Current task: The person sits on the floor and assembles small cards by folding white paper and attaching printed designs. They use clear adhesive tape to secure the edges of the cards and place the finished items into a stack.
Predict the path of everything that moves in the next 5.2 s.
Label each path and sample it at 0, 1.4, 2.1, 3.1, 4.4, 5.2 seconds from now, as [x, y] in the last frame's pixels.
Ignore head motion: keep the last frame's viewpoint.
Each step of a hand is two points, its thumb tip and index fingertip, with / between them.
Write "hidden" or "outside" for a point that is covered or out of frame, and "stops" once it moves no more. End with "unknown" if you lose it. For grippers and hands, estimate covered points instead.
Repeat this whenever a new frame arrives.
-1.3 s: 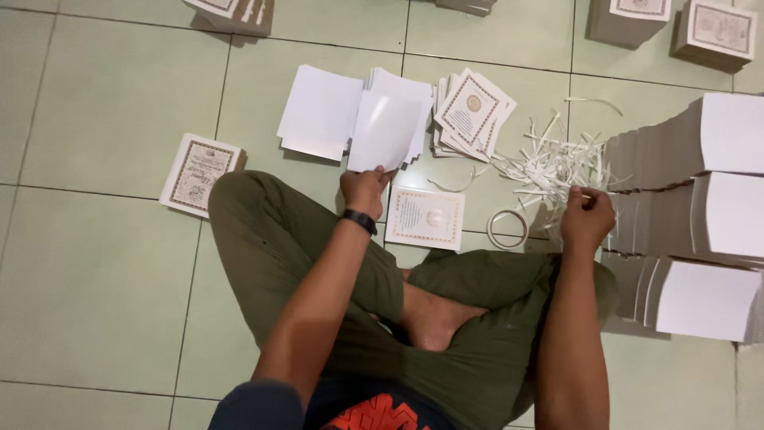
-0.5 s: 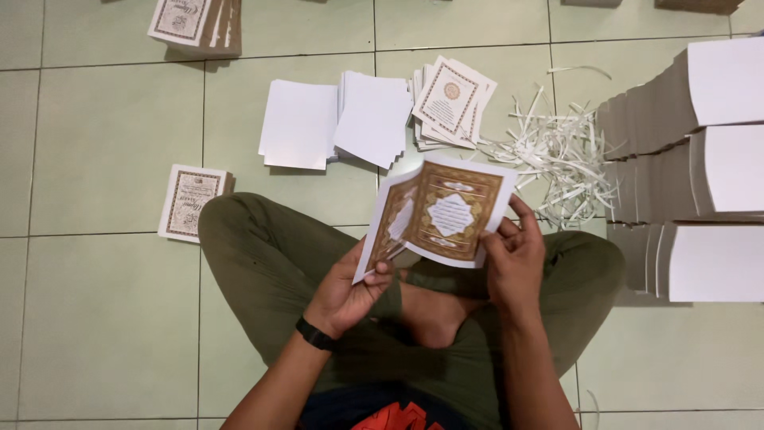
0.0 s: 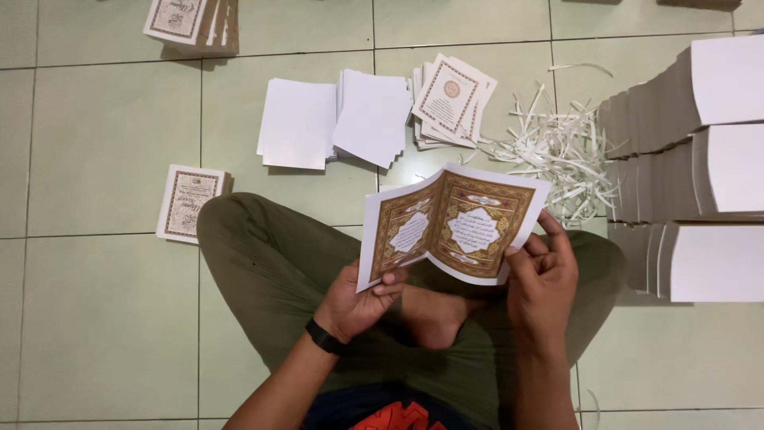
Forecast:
folded white sheet with gold ornamental print: [442, 225] [426, 252] [422, 199] [415, 208] stops
left hand: [381, 261]/[379, 254] [391, 227]/[381, 212] [385, 186]/[379, 180] [377, 200]/[372, 197] stops
right hand: [508, 251]/[537, 210] [463, 243]/[472, 229] [458, 195]/[463, 189] [449, 206]/[453, 197] stops

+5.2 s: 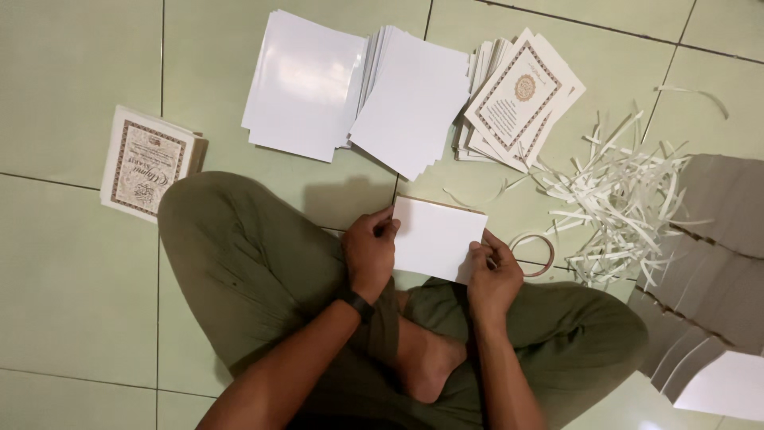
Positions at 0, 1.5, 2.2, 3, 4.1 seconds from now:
folded white sheet with gold ornamental print: [437, 240] [427, 251] [432, 247] [468, 363] outside
small book block with brown bordered page: hidden hidden hidden [473, 361] outside
left hand: [397, 219]/[391, 207] [419, 218]/[395, 210] [405, 213]/[396, 211] [411, 337]/[421, 318] outside
right hand: [476, 245]/[485, 233] [434, 215]/[487, 228] [482, 215]/[490, 224] [509, 380]/[556, 391] outside

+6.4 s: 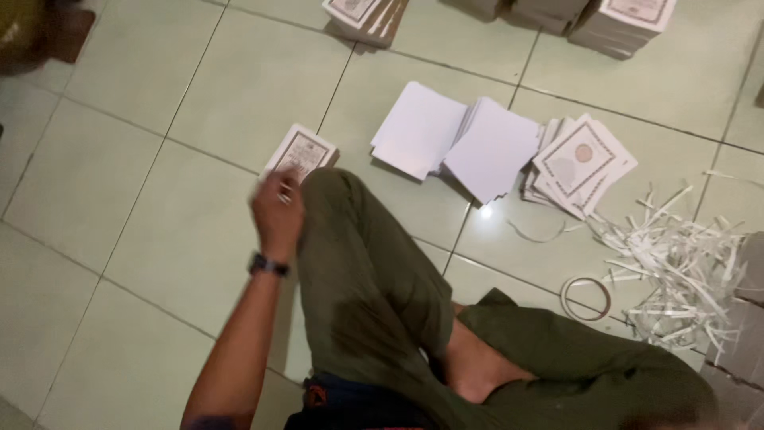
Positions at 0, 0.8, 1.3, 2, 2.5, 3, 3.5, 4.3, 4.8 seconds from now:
small book block with ornate title page and Arabic text: [301, 156] [302, 151] [339, 196] [501, 321] [514, 324] [501, 307] [496, 339] [499, 353] [490, 353]
left hand: [299, 176]/[299, 173] [268, 176]/[271, 162] [265, 197]/[281, 182] [459, 336]/[483, 310] [468, 322]/[479, 295] [455, 321]/[457, 291] [450, 318]/[468, 299] [465, 331]/[476, 320] [464, 364]/[486, 322]
right hand: [658, 372]/[697, 371] [641, 347]/[666, 339] [535, 307]/[504, 287] [530, 348]/[538, 328] [523, 354]/[538, 336] [484, 355]/[511, 361] [485, 350]/[514, 323] [487, 344]/[491, 333] [481, 353]/[487, 343]

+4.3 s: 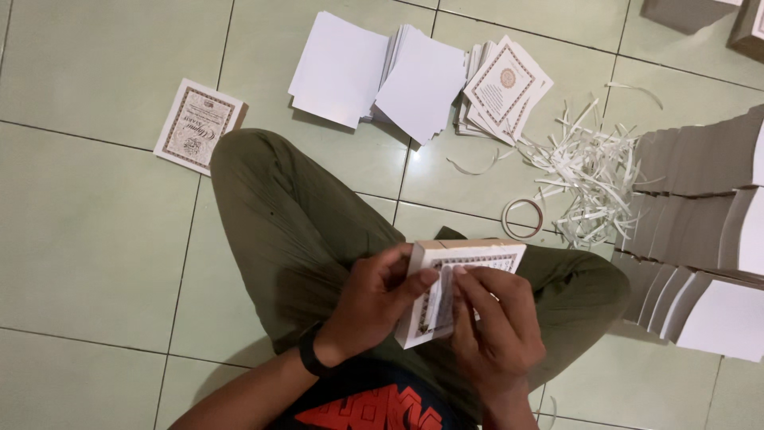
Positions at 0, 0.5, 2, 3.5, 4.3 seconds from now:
small book block with ornate title page and Arabic text: [460, 287] [450, 291] [435, 293] [436, 282] [437, 196]
thin white tape backing strip: hidden hidden hidden [525, 247] [604, 190]
left hand: [434, 278]/[439, 263] [440, 310]/[451, 263] [439, 314]/[437, 269] [419, 266]/[423, 250] [408, 179]/[398, 162]
right hand: [459, 285]/[462, 274] [457, 296]/[460, 284] [456, 293]/[455, 291] [587, 242]/[577, 233] [630, 198]/[631, 195]

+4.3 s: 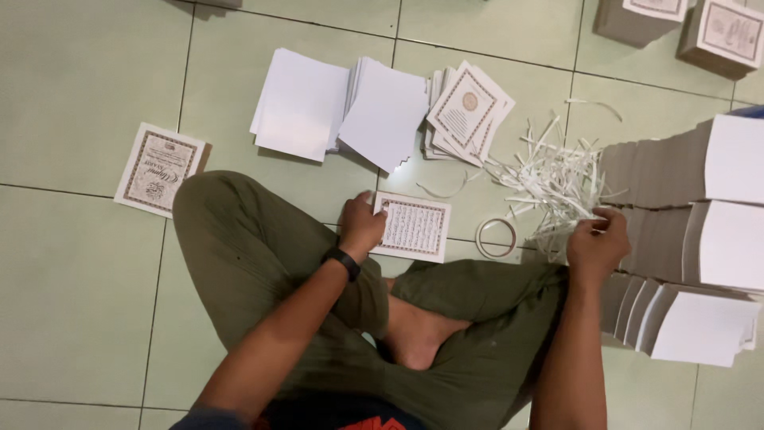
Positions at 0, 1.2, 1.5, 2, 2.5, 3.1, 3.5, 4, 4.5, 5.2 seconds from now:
folded white sheet with gold ornamental print: [301, 105] [262, 140] [318, 243] [417, 307] [452, 346] [453, 366] [434, 338] [429, 319] [429, 315] [429, 294]
left hand: [380, 211]/[370, 193] [290, 205]/[286, 214] [288, 236]/[289, 199] [374, 314]/[389, 275] [373, 303]/[362, 248] [372, 298]/[364, 248] [359, 280]/[355, 243] [360, 271]/[353, 258] [358, 268]/[357, 264] [405, 262]/[403, 252]
right hand: [598, 218]/[599, 214] [298, 139]/[303, 132] [324, 235]/[341, 221] [425, 260]/[439, 291] [531, 359]/[524, 281] [502, 399]/[499, 359] [478, 363]/[540, 308] [473, 355]/[525, 297] [471, 349]/[502, 310] [465, 293]/[487, 265]

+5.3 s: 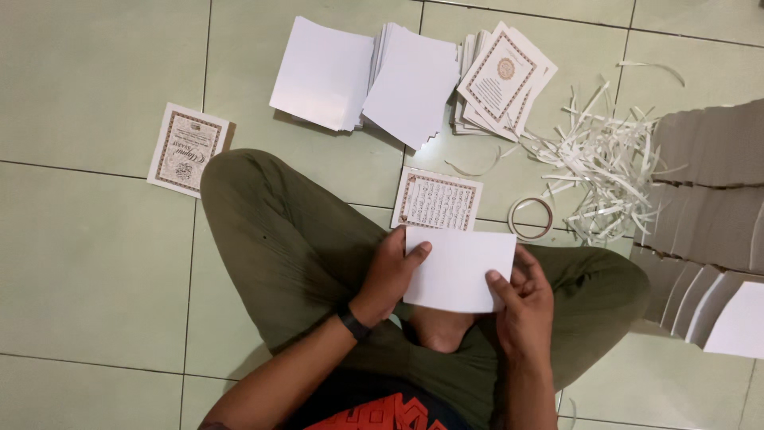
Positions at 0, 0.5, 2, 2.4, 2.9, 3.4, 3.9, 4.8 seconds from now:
folded white sheet with gold ornamental print: [458, 270] [482, 262] [448, 284] [448, 284] [447, 318] [459, 219] [457, 206] [446, 205]
left hand: [427, 239]/[430, 230] [498, 316]/[482, 248] [398, 257]/[394, 271] [398, 256]/[397, 268] [392, 269]/[408, 273] [425, 211]/[408, 206] [424, 209]/[412, 207] [404, 202]/[402, 200]
right hand: [492, 273]/[510, 245] [510, 286]/[502, 258] [487, 320]/[515, 279] [487, 319]/[514, 280] [489, 315]/[517, 276] [488, 228]/[495, 218] [478, 207]/[483, 201] [473, 215]/[480, 202]

